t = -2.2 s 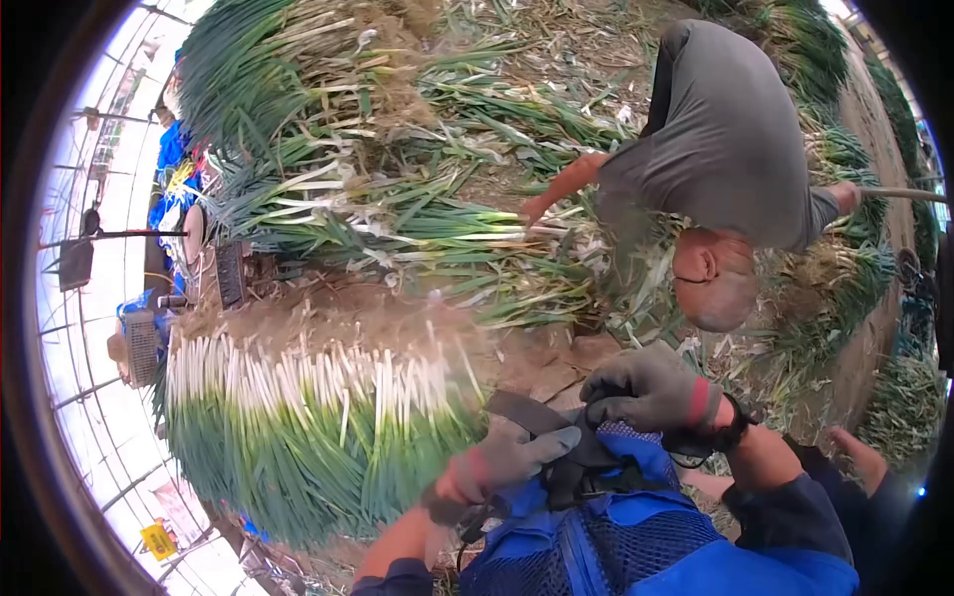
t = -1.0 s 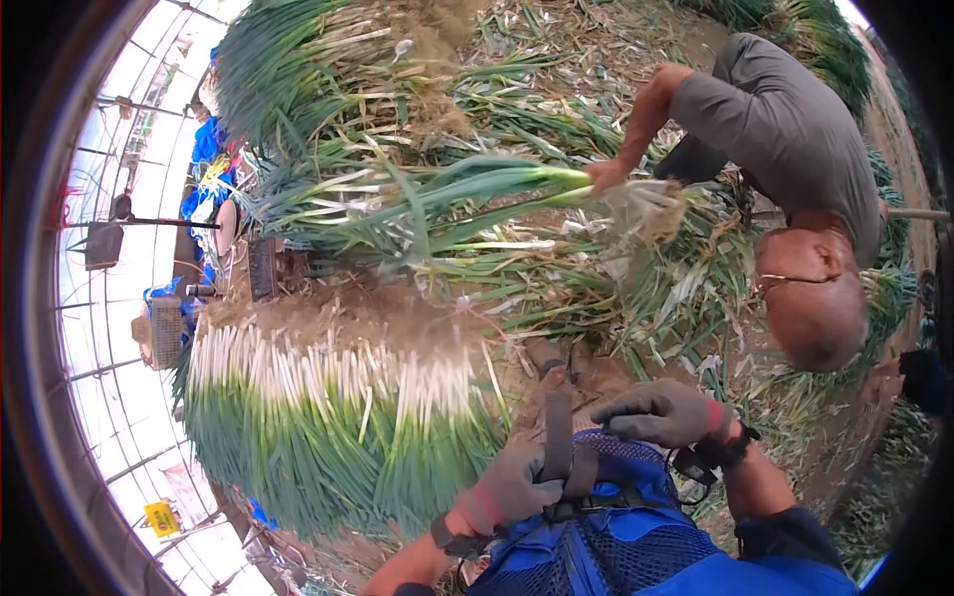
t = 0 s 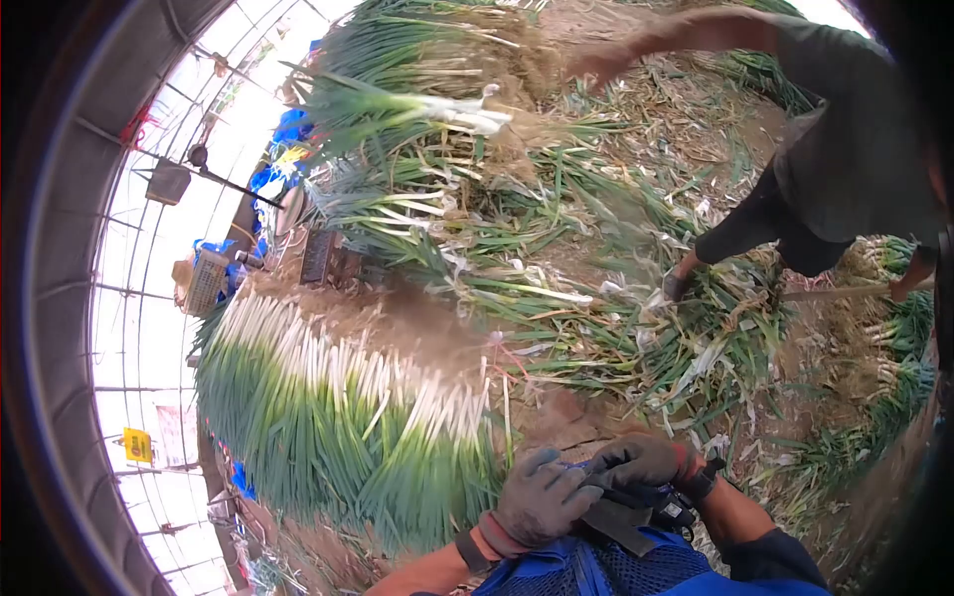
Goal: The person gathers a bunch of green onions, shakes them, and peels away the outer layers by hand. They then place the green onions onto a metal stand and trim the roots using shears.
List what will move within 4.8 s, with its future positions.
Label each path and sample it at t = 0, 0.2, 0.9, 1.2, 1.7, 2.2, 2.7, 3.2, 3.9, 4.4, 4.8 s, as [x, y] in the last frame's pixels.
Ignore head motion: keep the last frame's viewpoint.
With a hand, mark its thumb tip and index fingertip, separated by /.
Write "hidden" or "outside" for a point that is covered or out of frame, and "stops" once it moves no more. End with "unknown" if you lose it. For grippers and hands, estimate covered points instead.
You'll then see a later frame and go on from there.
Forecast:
left hand: [579, 504]/[595, 492] [568, 513]/[587, 498] [452, 536]/[462, 521] [380, 439]/[391, 437] [330, 422]/[339, 424] [280, 316]/[287, 322] [262, 277]/[267, 281] [285, 210]/[289, 210] [348, 179]/[353, 180] [400, 197]/[412, 182] [403, 197]/[414, 183]
right hand: [599, 484]/[582, 478] [594, 490]/[583, 486] [602, 484]/[591, 471] [507, 417]/[503, 411] [385, 304]/[397, 304] [419, 224]/[425, 230] [395, 203]/[400, 211] [363, 242]/[367, 249] [370, 228]/[370, 236] [404, 209]/[401, 222] [404, 206]/[408, 216]

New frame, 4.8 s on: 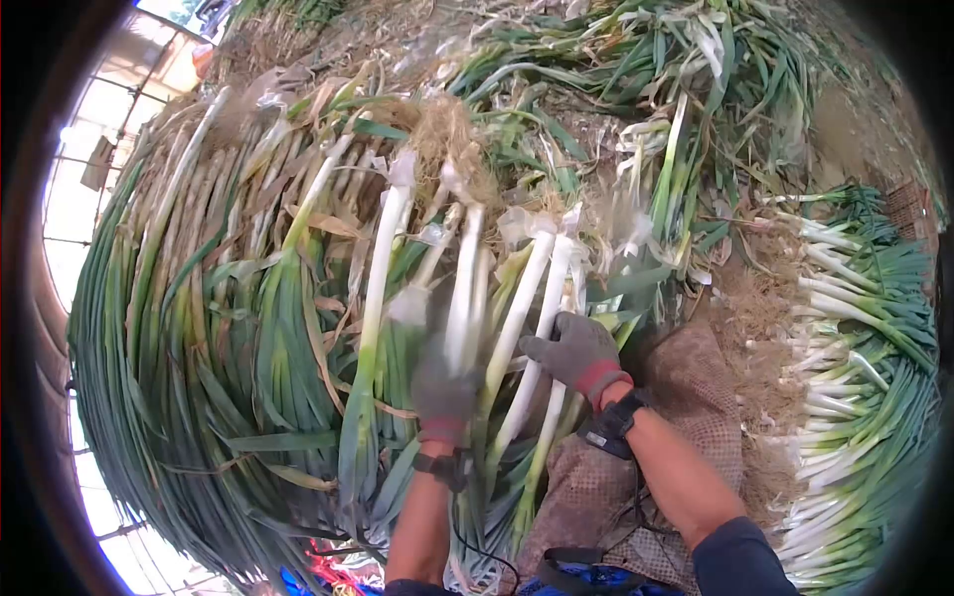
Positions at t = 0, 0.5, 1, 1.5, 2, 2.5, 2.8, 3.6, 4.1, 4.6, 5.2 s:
first bunch of green onions: [499, 358] [505, 345] [503, 406] [506, 443] [504, 457] [508, 428] [486, 449] [411, 476] [412, 483] [407, 492] [420, 495]
left hand: [485, 371]/[444, 338] [499, 401]/[483, 376] [500, 482]/[486, 446] [443, 428]/[428, 403] [424, 457]/[431, 427] [409, 464]/[399, 430] [474, 551]/[453, 502] [459, 582]/[369, 549] [468, 590]/[376, 554] outside/[404, 531] outside/[400, 525]
right hand: [527, 344]/[550, 342] [521, 359]/[532, 355] [491, 443]/[481, 419] [516, 436]/[506, 418] [504, 475]/[487, 462] [523, 453]/[500, 441] [495, 487]/[471, 469] outside/[472, 571] [572, 282]/[572, 248] [486, 491]/[468, 426] [679, 459]/[673, 442]

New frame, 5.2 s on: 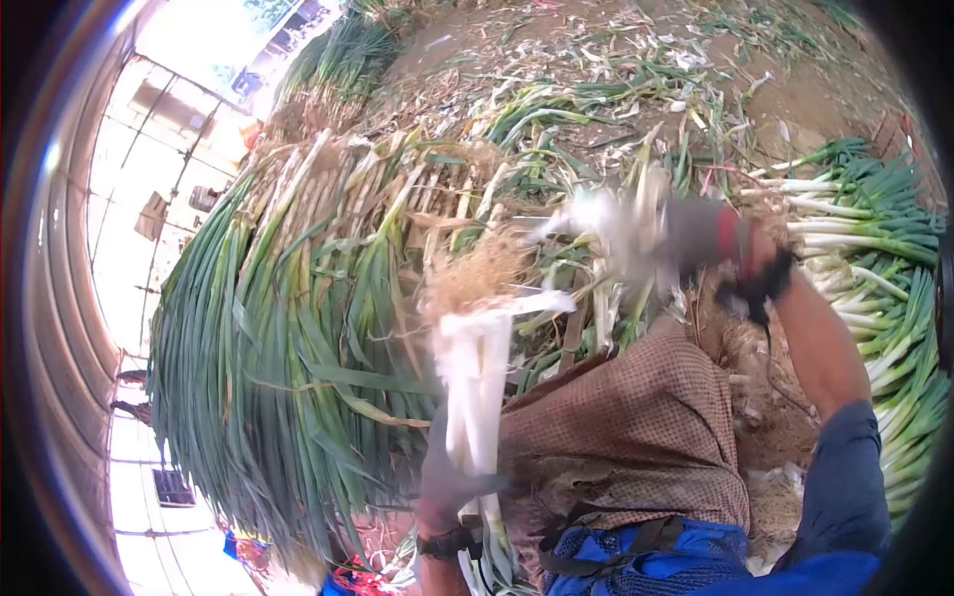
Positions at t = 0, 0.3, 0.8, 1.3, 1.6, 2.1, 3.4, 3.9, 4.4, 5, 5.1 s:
first bunch of green onions: [474, 425] [495, 413] [504, 409] [537, 402] [546, 400] [556, 398] [531, 433] [532, 455] [513, 471] [536, 457] [535, 458]
left hand: [504, 477]/[455, 406] [521, 468]/[448, 404] [525, 462]/[448, 411] [537, 461]/[468, 404] [538, 462]/[474, 404] [548, 462]/[496, 409] [518, 472]/[569, 455] [527, 520]/[558, 456] [506, 524]/[544, 471] [548, 507]/[583, 463] [544, 517]/[581, 466]
right hand: [638, 261]/[638, 264] [604, 104]/[619, 82] [593, 158]/[600, 153] [551, 243]/[546, 239] [532, 292]/[530, 231] [575, 395]/[521, 340] [554, 434]/[542, 419] [582, 492]/[530, 458] [557, 509]/[502, 481] [628, 484]/[573, 439] [627, 482]/[571, 437]

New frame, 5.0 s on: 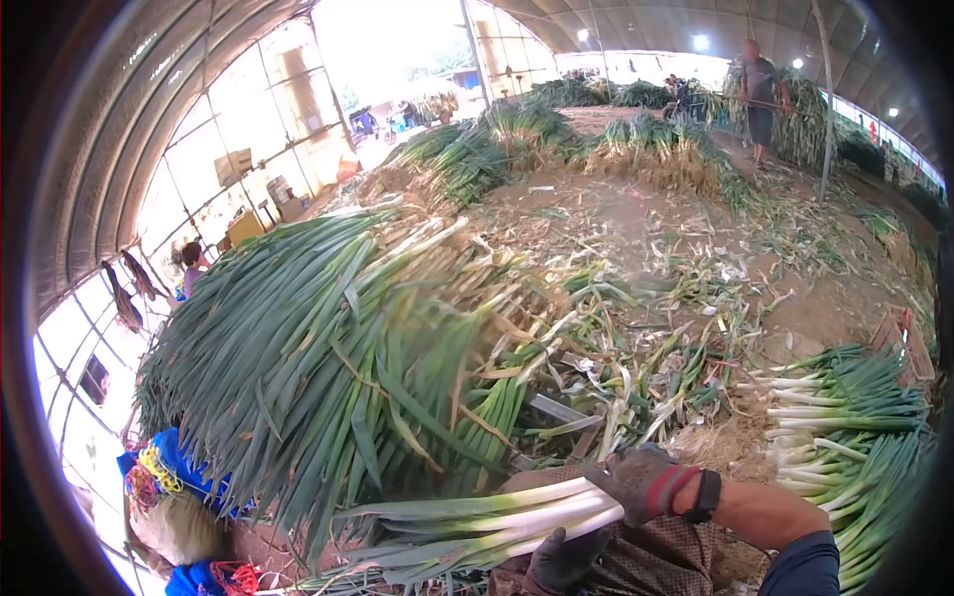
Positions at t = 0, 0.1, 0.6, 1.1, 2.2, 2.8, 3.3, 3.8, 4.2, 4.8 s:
first bunch of green onions: [529, 519] [528, 519] [531, 517] [526, 519] [802, 375] [854, 460] [846, 438] stops
right hand: [625, 511]/[595, 472] [624, 511]/[593, 472] [625, 508]/[589, 468] [603, 505]/[578, 468] [854, 483]/[909, 422] [853, 445]/[845, 444] [801, 449]/[794, 454] [741, 383]/[740, 387] [630, 450]/[631, 447] [610, 444]/[613, 446]

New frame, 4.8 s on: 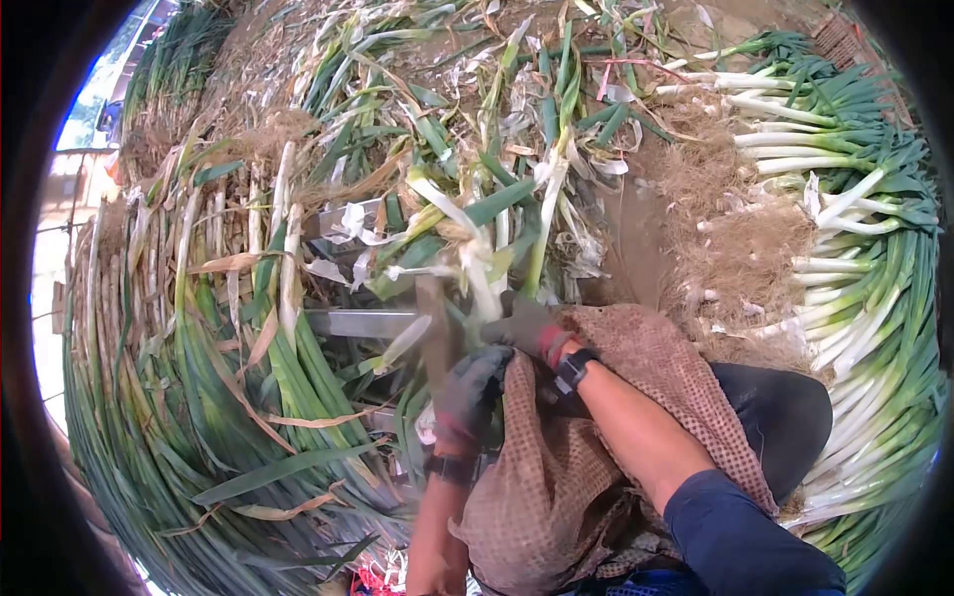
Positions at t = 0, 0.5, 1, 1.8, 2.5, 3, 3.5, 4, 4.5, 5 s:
second bunch of green onions: [489, 291] [543, 273] [520, 252] [502, 379] outside [401, 568] [391, 587] outside [394, 567] [384, 567]
left hand: [496, 365]/[502, 351] [507, 288]/[487, 294] [509, 293]/[483, 282] [476, 376]/[473, 357] outside [389, 543]/[350, 510] [413, 569]/[360, 518] [481, 571]/[367, 529] [468, 569]/[376, 538] [446, 558]/[356, 537]
right hand: [484, 326]/[496, 302] [573, 230]/[574, 234] [531, 246]/[536, 248] [536, 395]/[499, 351] unknown

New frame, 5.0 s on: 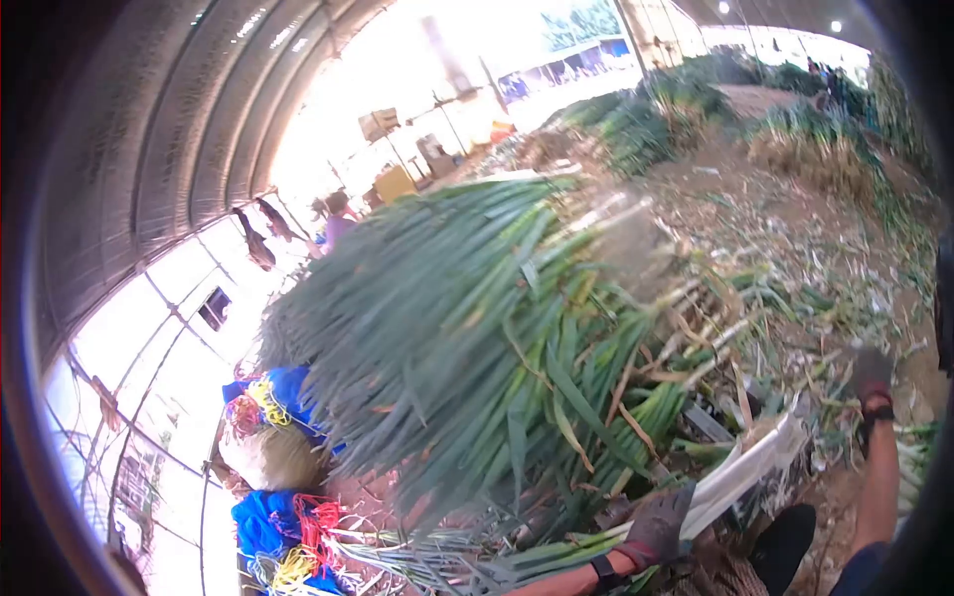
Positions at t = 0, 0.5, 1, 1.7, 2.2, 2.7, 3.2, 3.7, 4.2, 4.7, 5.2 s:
second bunch of green onions: [723, 489] [717, 469] [680, 465] [679, 473] [696, 481] [699, 495] [696, 493] [702, 492] [674, 481] [689, 507] [698, 512]
left hand: [688, 536]/[690, 479] [697, 516]/[680, 483] [672, 515]/[673, 478] [670, 515]/[670, 475] [682, 520]/[676, 475] [680, 523]/[683, 477] [678, 520]/[681, 475] [681, 527]/[680, 476] [662, 523]/[675, 480] [664, 541]/[672, 497] [671, 552]/[687, 503]
right hand: [847, 377]/[850, 369] [723, 507]/[716, 495] [761, 457]/[794, 394] [868, 371]/[871, 378] [840, 350]/[853, 337] [820, 388]/[825, 392] [870, 366]/[877, 358] [834, 393]/[844, 394] [787, 476]/[794, 463] [688, 500]/[690, 495] [696, 508]/[691, 502]

